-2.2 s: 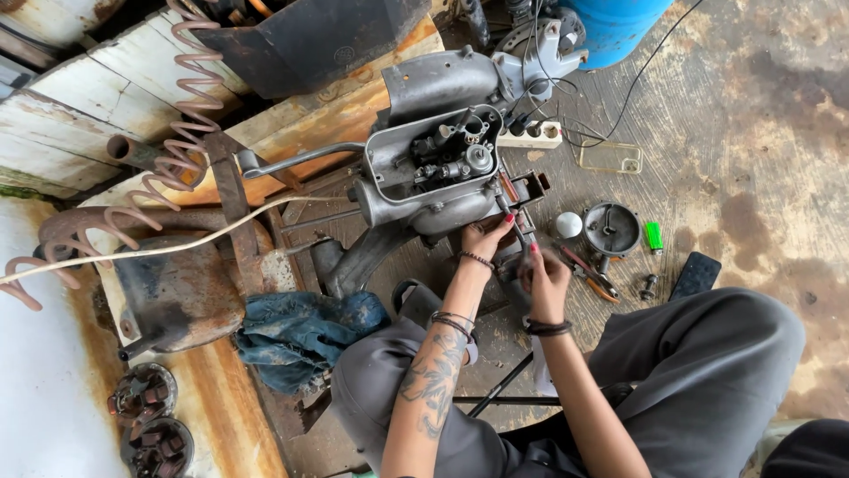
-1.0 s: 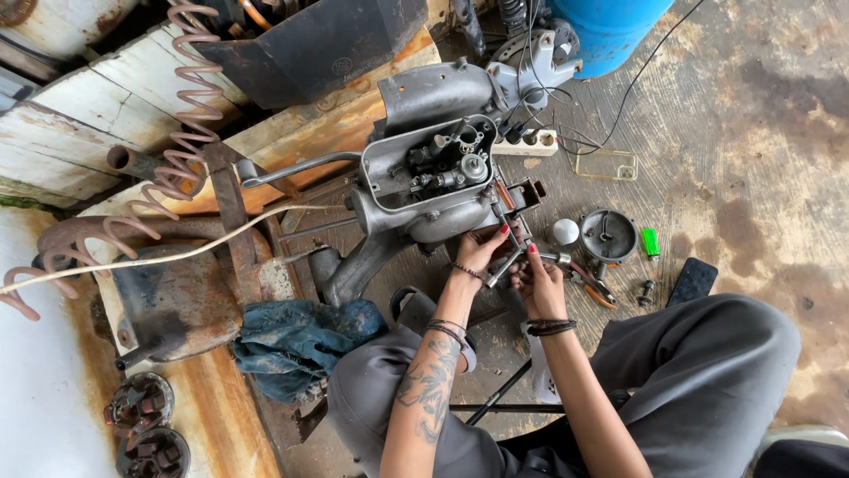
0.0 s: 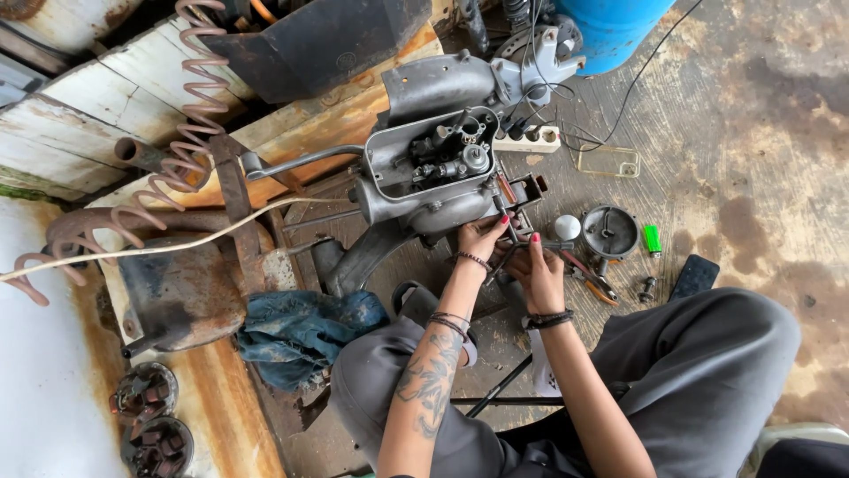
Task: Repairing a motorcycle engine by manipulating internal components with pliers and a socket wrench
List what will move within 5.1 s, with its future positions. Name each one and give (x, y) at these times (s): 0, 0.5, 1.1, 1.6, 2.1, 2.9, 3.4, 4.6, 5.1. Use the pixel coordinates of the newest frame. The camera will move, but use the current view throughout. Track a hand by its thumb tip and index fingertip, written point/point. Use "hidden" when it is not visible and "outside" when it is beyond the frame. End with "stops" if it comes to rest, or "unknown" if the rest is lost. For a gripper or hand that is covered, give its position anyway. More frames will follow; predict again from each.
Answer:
left hand: (517, 216)/(513, 216) (520, 211)/(511, 215) (515, 214)/(509, 215) (521, 209)/(510, 212) (517, 209)/(510, 211) (515, 210)/(506, 212) (513, 207)/(508, 209) (510, 226)/(506, 233) (479, 219)/(496, 238)
right hand: (534, 235)/(520, 246) (512, 258)/(520, 234) (527, 242)/(509, 247) (519, 263)/(524, 250) (527, 243)/(514, 251) (538, 234)/(525, 255) (518, 265)/(545, 253) (498, 265)/(512, 226) (497, 265)/(512, 226)

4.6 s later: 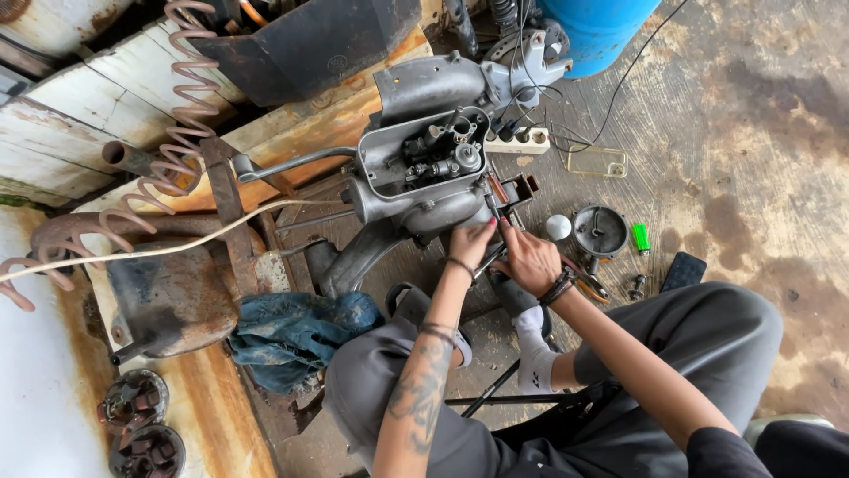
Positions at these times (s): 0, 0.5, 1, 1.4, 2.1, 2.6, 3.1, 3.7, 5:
Y-shaped socket wrench: (501, 239) (501, 237) (502, 230) (498, 226) (494, 226) (499, 237) (496, 236) (496, 225) (717, 238)
left hand: (499, 224)/(495, 231) (468, 216)/(485, 235) (520, 223)/(527, 246) (496, 216)/(507, 235) (510, 225)/(501, 247) (459, 204)/(483, 238) (432, 207)/(459, 233) (476, 218)/(494, 239) (537, 246)/(543, 257)
right hand: (488, 262)/(501, 223) (487, 262)/(501, 223) (496, 254)/(505, 243) (489, 264)/(500, 222) (491, 240)/(504, 212) (485, 226)/(497, 215) (492, 247)/(500, 228) (487, 233)/(500, 224) (693, 212)/(675, 223)

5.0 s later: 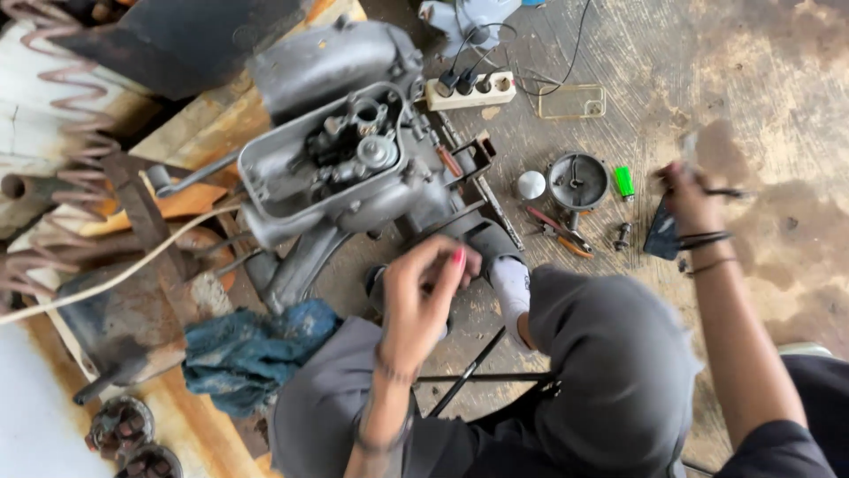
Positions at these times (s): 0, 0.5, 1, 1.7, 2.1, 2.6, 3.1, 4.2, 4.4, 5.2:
Y-shaped socket wrench: (700, 189) (578, 179) (575, 185) (615, 201) (689, 208) (584, 222) (604, 181) (585, 175) (587, 175) (625, 218)
small metal bolt: hidden hidden hidden hidden hidden (534, 218) hidden hidden hidden (570, 207)
left hand: (464, 257)/(477, 264) (456, 254)/(467, 275) (455, 255)/(466, 271) (463, 275)/(479, 287) (521, 278)/(534, 274) (547, 214)/(540, 210) (541, 233)/(539, 230) (543, 241)/(543, 240) (545, 241)/(545, 239) (568, 211)/(567, 205)
right hand: (673, 161)/(654, 175) (580, 191)/(584, 184) (570, 198)/(566, 180) (592, 188)/(599, 185) (655, 186)/(668, 184) (550, 208)/(556, 198) (604, 182)/(601, 169) (575, 181)/(575, 176) (577, 180)/(577, 177) (597, 209)/(601, 206)

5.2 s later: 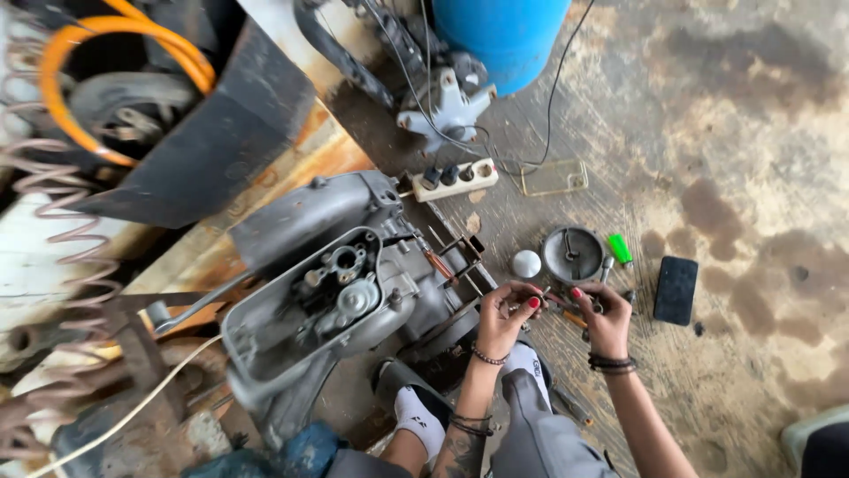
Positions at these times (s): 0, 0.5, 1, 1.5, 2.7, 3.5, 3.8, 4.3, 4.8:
Y-shaped socket wrench: (600, 295) outside outside outside outside (521, 461) (576, 372) (548, 377) (582, 352)
small metal bolt: (543, 295) outside outside outside outside (340, 395) (338, 375) (341, 379) (338, 372)
left hand: (541, 299)/(539, 293) outside outside outside outside (344, 402)/(341, 395) (347, 373)/(343, 365) (345, 371)/(344, 364) (344, 361)/(341, 356)
right hand: (572, 288)/(575, 285) outside/(649, 466) outside outside outside (482, 450)/(448, 429) (556, 362)/(541, 324) (523, 367)/(507, 325) (556, 345)/(546, 307)

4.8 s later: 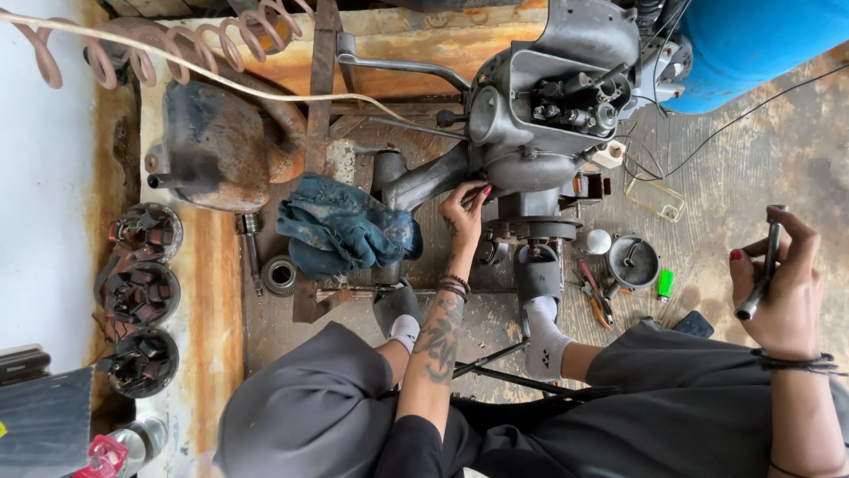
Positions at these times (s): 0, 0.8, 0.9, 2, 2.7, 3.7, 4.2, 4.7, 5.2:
Y-shaped socket wrench: (769, 266) (510, 232) (505, 228) (484, 214) (486, 231) stops
left hand: (487, 188)/(487, 183) (486, 183)/(477, 183) (488, 180)/(476, 185) (493, 183)/(477, 186) (494, 194)/(485, 197) (501, 196)/(496, 198) stops
right hand: (741, 255)/(774, 217) (510, 234)/(510, 217) (504, 230)/(504, 213) (484, 211)/(490, 195) (490, 223)/(489, 230) (493, 225)/(480, 231) (486, 227)/(481, 236) (483, 227)/(487, 233) (470, 234)/(495, 226)

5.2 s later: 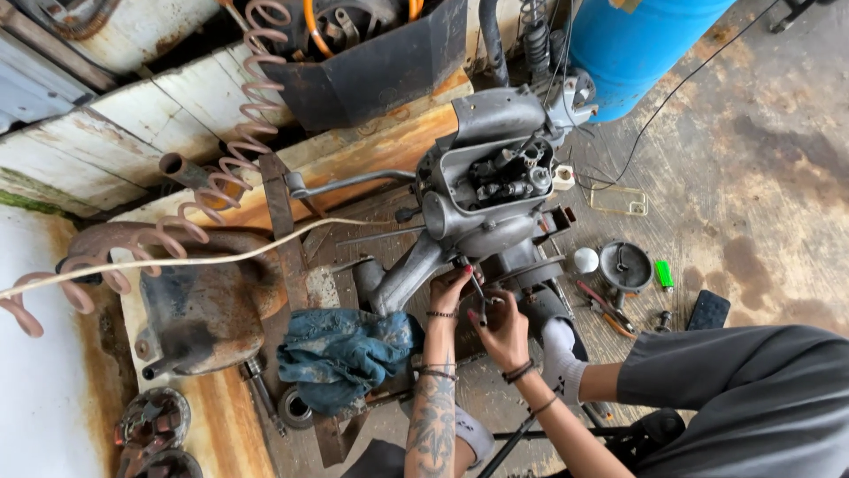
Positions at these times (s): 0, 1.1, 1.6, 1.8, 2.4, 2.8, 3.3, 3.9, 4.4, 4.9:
right hand: (466, 310)/(485, 293) (478, 300)/(474, 316) (464, 306)/(469, 297) (480, 295)/(476, 305) (474, 304)/(480, 305) (490, 305)/(485, 317) (480, 295)/(477, 305) (488, 296)/(485, 303) (477, 299)/(479, 302) (484, 294)/(479, 307)

